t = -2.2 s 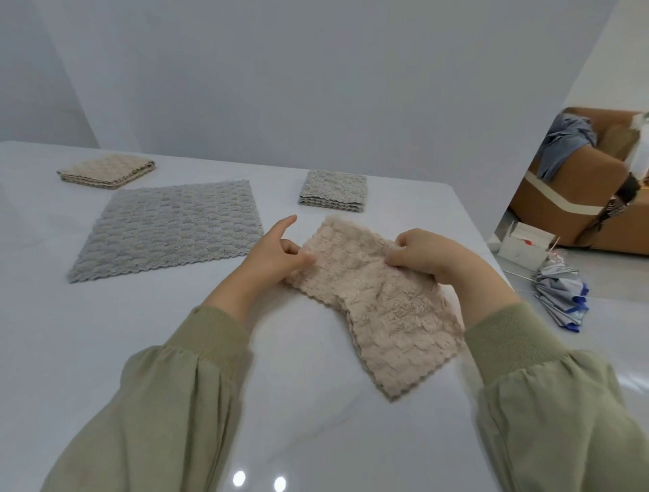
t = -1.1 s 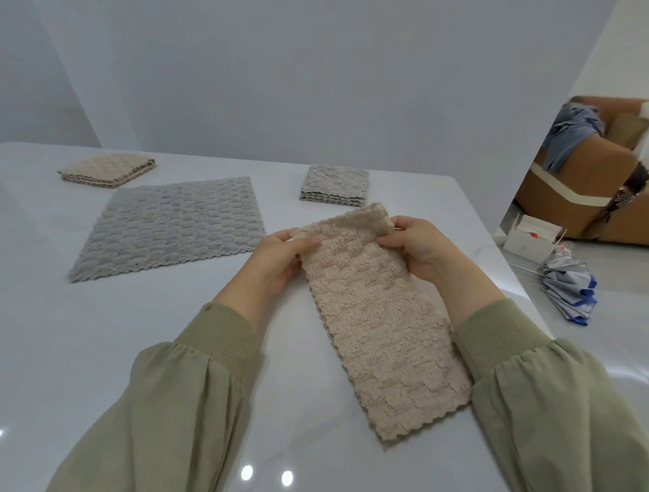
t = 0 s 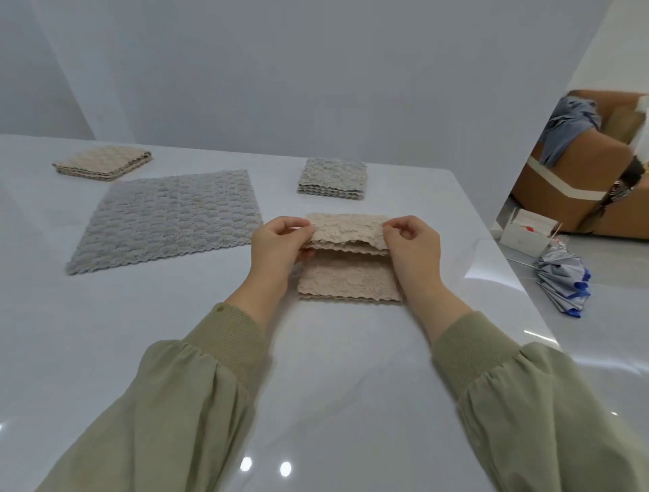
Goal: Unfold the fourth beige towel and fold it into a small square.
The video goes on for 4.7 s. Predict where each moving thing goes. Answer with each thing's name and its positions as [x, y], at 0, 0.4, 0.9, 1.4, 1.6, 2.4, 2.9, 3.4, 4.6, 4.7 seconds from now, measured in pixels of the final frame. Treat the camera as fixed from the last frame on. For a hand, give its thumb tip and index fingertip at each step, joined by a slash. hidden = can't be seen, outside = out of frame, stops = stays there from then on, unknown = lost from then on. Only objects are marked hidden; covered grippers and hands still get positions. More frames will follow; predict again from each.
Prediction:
beige textured towel: [349, 254] [352, 258] [350, 261] [352, 260] [351, 261] [347, 262] [361, 264] [358, 265] [348, 265] [347, 264]
left hand: [312, 227]/[310, 224] [312, 261]/[317, 246] [307, 268]/[318, 252] [349, 288]/[342, 279] [337, 291]/[338, 286] [319, 249]/[325, 264] [362, 240]/[356, 215] [375, 263]/[359, 228] [304, 235]/[318, 222] [307, 234]/[318, 227]
right hand: [389, 229]/[382, 228] [393, 254]/[390, 254] [391, 272]/[387, 269] [381, 274]/[380, 270] [363, 300]/[369, 285] [347, 239]/[351, 218] [413, 237]/[399, 219] [389, 238]/[382, 236] [347, 243]/[348, 228] [347, 243]/[348, 229]

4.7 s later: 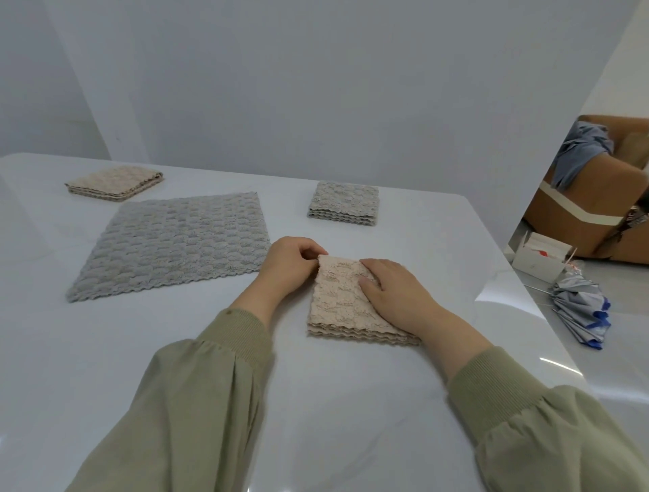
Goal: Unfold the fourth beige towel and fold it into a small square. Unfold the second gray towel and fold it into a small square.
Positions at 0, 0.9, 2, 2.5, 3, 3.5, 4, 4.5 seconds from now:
beige textured towel: [360, 297] [366, 298] [448, 265] [452, 268] stops
gray textured towel: [178, 240] [178, 240] [178, 240] [178, 240] [178, 240] [178, 240] [174, 233] [209, 242]
left hand: [317, 263]/[329, 256] [342, 294]/[327, 260] [419, 295]/[418, 264] [393, 290]/[395, 285] [306, 281]/[311, 271] [211, 271]/[211, 255] [197, 262]/[201, 255] [189, 277]/[191, 279]
right hand: [360, 274]/[360, 258] [400, 281]/[408, 293] [490, 265]/[489, 249] [430, 257]/[445, 240] [346, 265]/[354, 245] [251, 265]/[258, 248] [208, 274]/[229, 255] [282, 258]/[291, 271]

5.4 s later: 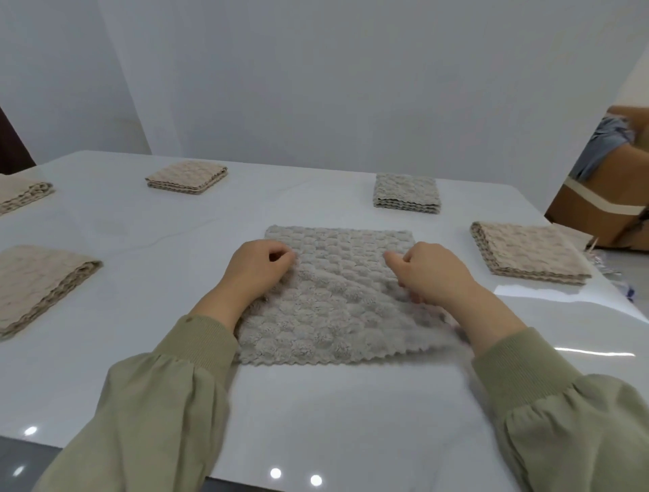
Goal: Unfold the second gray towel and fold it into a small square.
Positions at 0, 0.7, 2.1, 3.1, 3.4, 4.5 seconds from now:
gray textured towel: [342, 292] [346, 297] [348, 298] [350, 255] [352, 257] [351, 261]
left hand: [290, 249]/[296, 258] [273, 229]/[276, 226] [274, 228]/[281, 209] [281, 220]/[286, 215] [271, 241]/[287, 236] [292, 284]/[297, 281]
right hand: [387, 251]/[411, 281] [397, 236]/[389, 234] [403, 236]/[398, 234] [417, 221]/[410, 223] [440, 236]/[426, 230] [426, 282]/[415, 280]

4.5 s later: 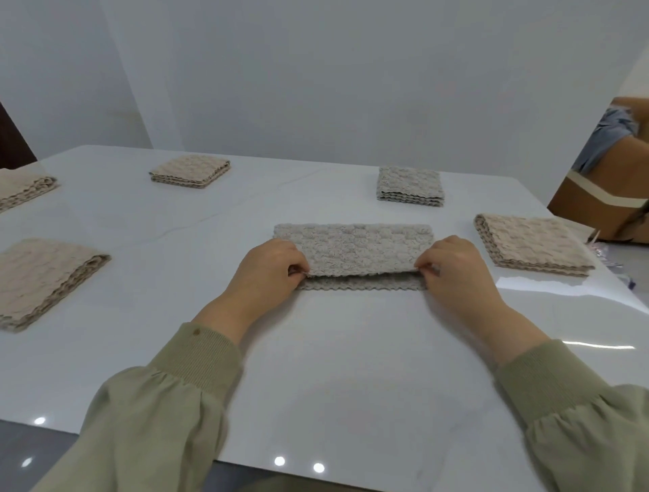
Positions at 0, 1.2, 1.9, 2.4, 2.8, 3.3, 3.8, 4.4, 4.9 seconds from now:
left hand: [299, 276]/[304, 273] [317, 285]/[317, 279] [289, 286]/[292, 283] [312, 228]/[319, 225] [338, 244]/[334, 225] [320, 244]/[304, 224] [376, 252]/[363, 225] stops
right hand: [431, 274]/[420, 272] [444, 266]/[458, 280] [402, 275]/[409, 278] [406, 228]/[399, 230] [357, 247]/[356, 227] [405, 244]/[412, 227] [424, 231]/[424, 222] [418, 238]/[423, 234] [409, 231]/[418, 237]

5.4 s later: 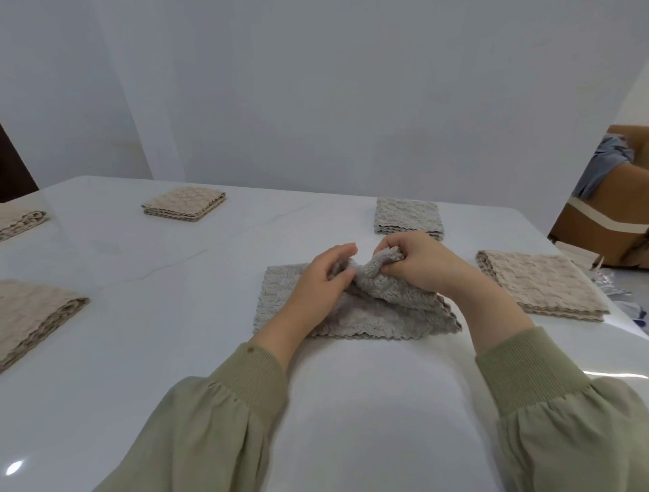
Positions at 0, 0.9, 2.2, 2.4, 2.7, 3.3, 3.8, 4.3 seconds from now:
gray textured towel: [357, 299] [339, 290] [366, 328] [365, 296] [364, 301] [368, 308] [368, 308] [360, 312]
left hand: [354, 269]/[361, 246] [326, 252]/[312, 271] [317, 249]/[318, 250] [315, 237]/[318, 236] [315, 257]/[319, 266] [337, 318]/[326, 312] [336, 323]/[327, 314] [316, 287]/[313, 267]
right hand: [378, 267]/[372, 265] [394, 252]/[387, 251] [394, 245]/[394, 248] [391, 234]/[378, 229] [392, 258]/[387, 264] [418, 304]/[408, 295] [415, 274]/[407, 264] [350, 296]/[352, 271]

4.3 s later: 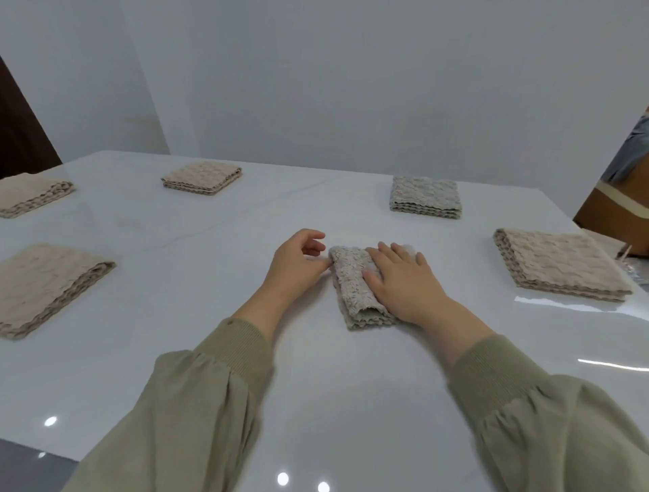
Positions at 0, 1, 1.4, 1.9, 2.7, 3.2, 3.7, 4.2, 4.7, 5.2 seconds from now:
gray textured towel: [373, 284] [373, 283] [377, 283] [381, 281] [381, 281] [381, 281] [381, 280] [380, 277] [421, 344] [436, 354]
left hand: [331, 258]/[328, 239] [340, 254]/[342, 240] [352, 248]/[356, 240] [363, 298]/[363, 262] [376, 255]/[380, 246] [372, 275]/[363, 248] [380, 306]/[372, 279] [349, 315]/[369, 300] [376, 380]/[395, 361] [386, 400]/[397, 383]
right hand: [364, 268]/[367, 244] [367, 266]/[373, 243] [395, 250]/[397, 235] [387, 272]/[388, 245] [398, 268]/[388, 245] [400, 272]/[394, 247] [393, 283]/[393, 257] [405, 314]/[393, 277] [455, 383]/[435, 344] [461, 403]/[467, 398]

